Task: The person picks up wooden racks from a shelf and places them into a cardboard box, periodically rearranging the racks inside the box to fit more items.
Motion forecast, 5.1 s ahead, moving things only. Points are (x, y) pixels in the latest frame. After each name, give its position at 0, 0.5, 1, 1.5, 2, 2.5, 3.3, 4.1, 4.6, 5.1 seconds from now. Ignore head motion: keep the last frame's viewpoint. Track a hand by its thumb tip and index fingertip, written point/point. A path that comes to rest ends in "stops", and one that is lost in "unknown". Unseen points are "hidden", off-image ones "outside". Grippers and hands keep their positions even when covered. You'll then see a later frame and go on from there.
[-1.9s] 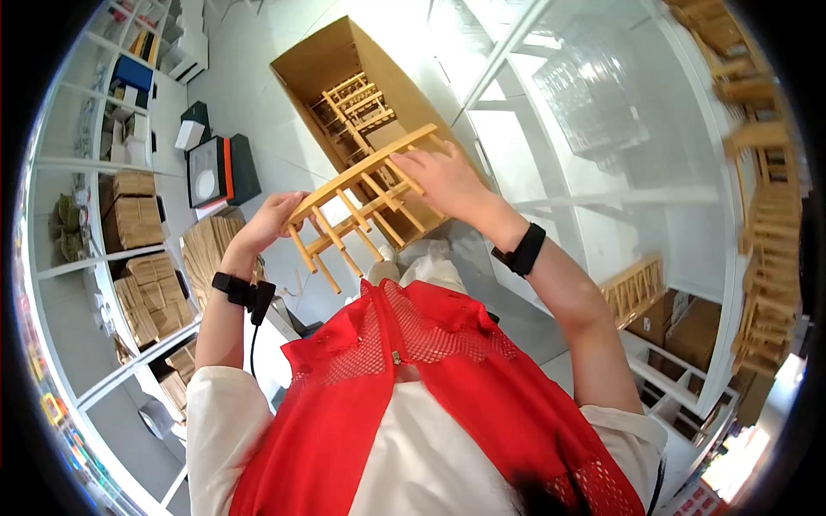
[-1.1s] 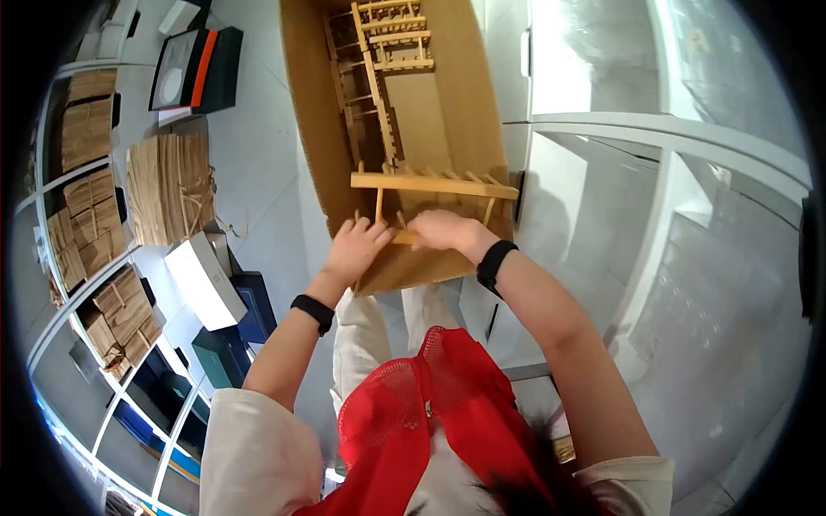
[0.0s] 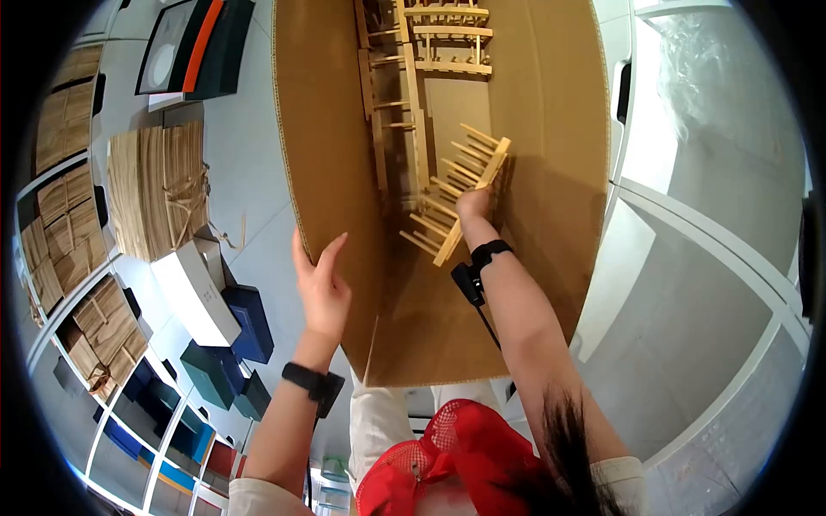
wooden peg rack: (460, 196) (459, 141) (456, 150) (448, 135) (444, 118) (445, 117) (454, 124) stops
left hand: (325, 270)/(343, 236) (305, 279)/(324, 263) (313, 275)/(330, 269) (315, 281)/(333, 271) (320, 279)/(341, 269) (336, 277)/(354, 268) (356, 273)/(374, 263) (194, 345)/(200, 331) unknown
right hand: (470, 192)/(482, 188) (469, 124)/(470, 128) (483, 155)/(475, 178) (473, 178)/(473, 180) (454, 165)/(464, 160) (449, 166)/(457, 163) (424, 236)/(436, 223) outside outside outside

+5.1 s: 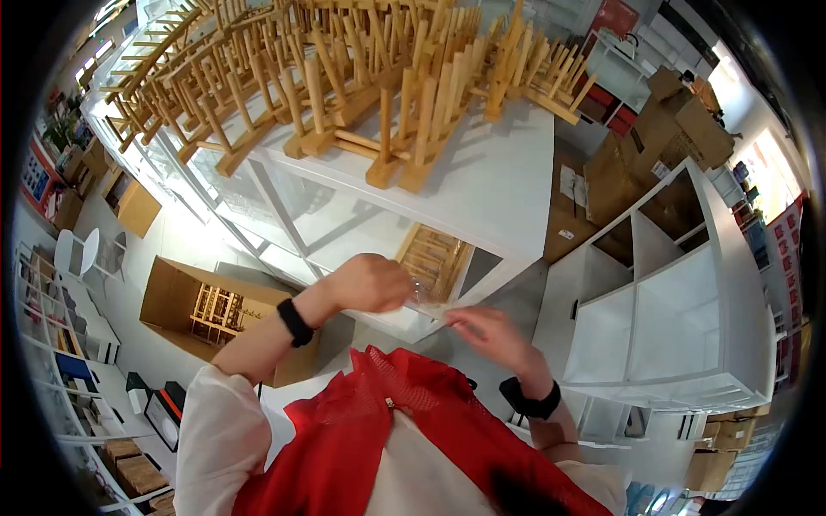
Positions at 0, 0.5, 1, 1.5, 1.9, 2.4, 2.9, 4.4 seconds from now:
plastic-wrapped wooden rack: (431, 261) (430, 258) (345, 273) (271, 336) (218, 355) (187, 334) (218, 308) (238, 305)
plastic-wrapped wooden rack: hidden hidden (418, 268) (379, 281) (271, 326) (200, 326) (220, 304) (239, 301)
left hand: (400, 295)/(405, 288) (407, 285)/(401, 280) (326, 306)/(331, 301) (240, 363)/(249, 363) (217, 385)/(223, 382) (182, 368)/(195, 357) (224, 348)/(233, 346) (226, 365)/(226, 365)
right hand: (460, 328)/(451, 314) (451, 343)/(441, 333) (414, 311)/(439, 305) (398, 312)/(399, 313) (314, 361)/(320, 357) (222, 358)/(225, 339) (227, 317)/(232, 319) (250, 305)/(255, 307)

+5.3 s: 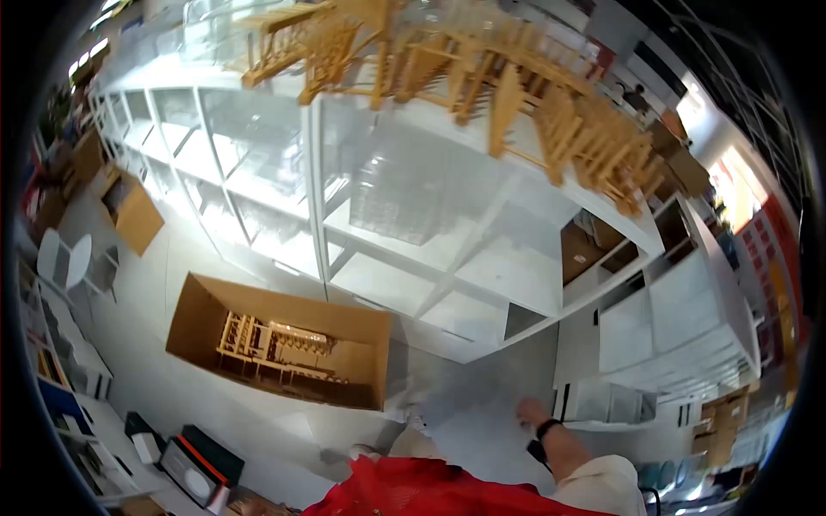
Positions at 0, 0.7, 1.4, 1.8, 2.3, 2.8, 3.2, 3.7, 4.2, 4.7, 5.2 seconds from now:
wooden peg rack: (534, 126) (534, 126) (550, 127) (480, 214) (393, 377) (361, 380) (327, 341) (291, 341) (295, 348) (297, 354) (306, 350)
left hand: (260, 490)/(260, 490) (549, 243)/(567, 216) (574, 182)/(579, 161) (461, 316)/(452, 270) (313, 409)/(333, 415) (297, 381)/(311, 389) (193, 344)/(203, 338) (193, 340)/(194, 337) (204, 360)/(205, 354) stops
right hand: (520, 412)/(522, 409) (635, 331)/(639, 318) (631, 288)/(629, 279) (608, 278)/(611, 255) (419, 389)/(397, 378) (387, 405)/(345, 375) (330, 373)/(316, 326) (282, 359)/(282, 327) (290, 358)/(286, 339) stops

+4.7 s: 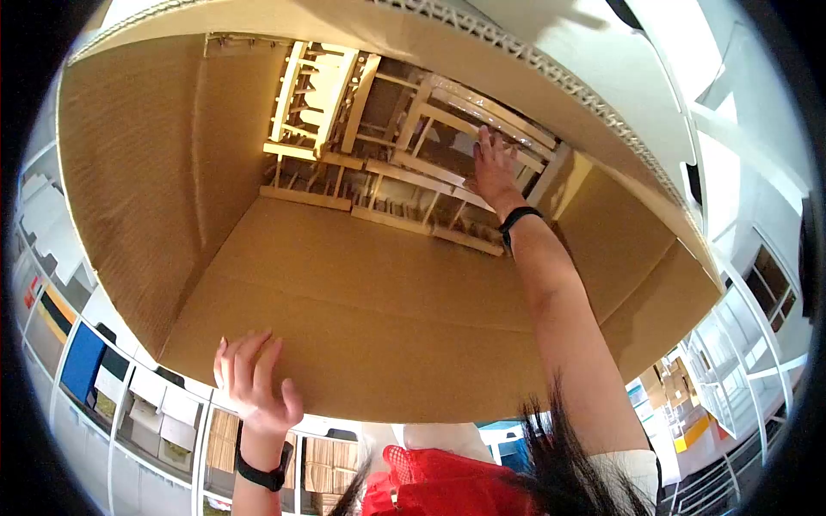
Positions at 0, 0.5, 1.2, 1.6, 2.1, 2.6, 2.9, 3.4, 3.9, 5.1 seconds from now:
wooden peg rack: (467, 151) (485, 147) stops
left hand: (288, 378)/(276, 346) (288, 376)/(280, 347) (250, 462)/(233, 432) (211, 418)/(209, 413) outside outside unknown
right hand: (472, 182)/(478, 145) (477, 178)/(487, 144) (577, 449)/(602, 413) (462, 478)/(462, 470) (507, 482)/(502, 472) outside outside (678, 484)/(685, 476) (730, 456)/(737, 448) unknown

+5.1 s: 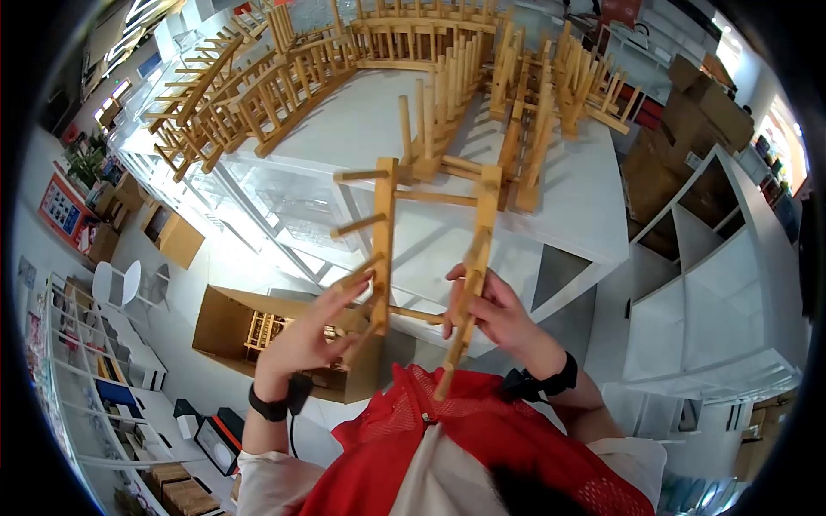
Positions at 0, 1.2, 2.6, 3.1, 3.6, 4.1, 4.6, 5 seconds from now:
wooden peg rack: (430, 258) (589, 301) (559, 284) (502, 269) (434, 288) (252, 360) (273, 346) (329, 360)
wooden peg rack: (465, 129) (406, 100) hidden hidden hidden hidden hidden hidden
wooden peg rack: (493, 133) (444, 114) hidden hidden hidden hidden hidden hidden
left hand: (354, 336)/(370, 284) (317, 64)/(304, 65) (455, 104)/(465, 52) (410, 106)/(418, 72) (343, 248)/(351, 228) (236, 369)/(254, 360) (229, 392)/(237, 390) (249, 367)/(249, 361)
right hand: (465, 299)/(450, 276) (607, 338)/(599, 312) (577, 310)/(566, 287) (527, 290)/(517, 269) (444, 312)/(450, 288) (266, 373)/(263, 365) (269, 358)/(277, 351) (327, 370)/(328, 368)

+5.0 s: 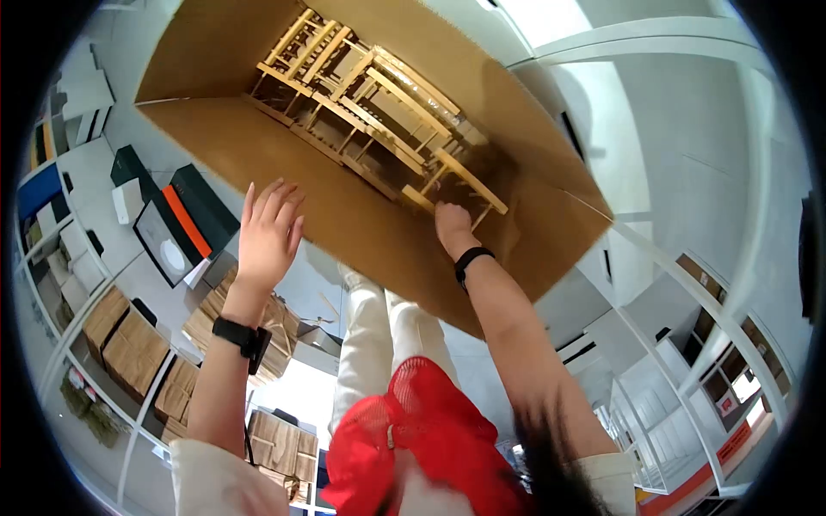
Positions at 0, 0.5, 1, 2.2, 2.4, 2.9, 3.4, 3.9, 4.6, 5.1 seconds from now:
wooden peg rack: (454, 196) (443, 205) (437, 200) (437, 190) (436, 196) (442, 202) stops
left hand: (297, 218)/(301, 194) (305, 202)/(306, 197) (308, 199)/(310, 194) (310, 198)/(308, 199) (313, 194)/(311, 195) (311, 199)/(311, 195) (203, 200)/(225, 182) (178, 356)/(179, 357) (91, 283)/(98, 262) unknown
right hand: (446, 221)/(445, 214) (437, 227)/(437, 226) (429, 220)/(428, 221) (441, 188)/(445, 183) (436, 191)/(437, 174) (446, 202)/(447, 186) (531, 303)/(534, 283) (396, 422)/(401, 420) (463, 440)/(464, 428) (421, 428)/(431, 414)

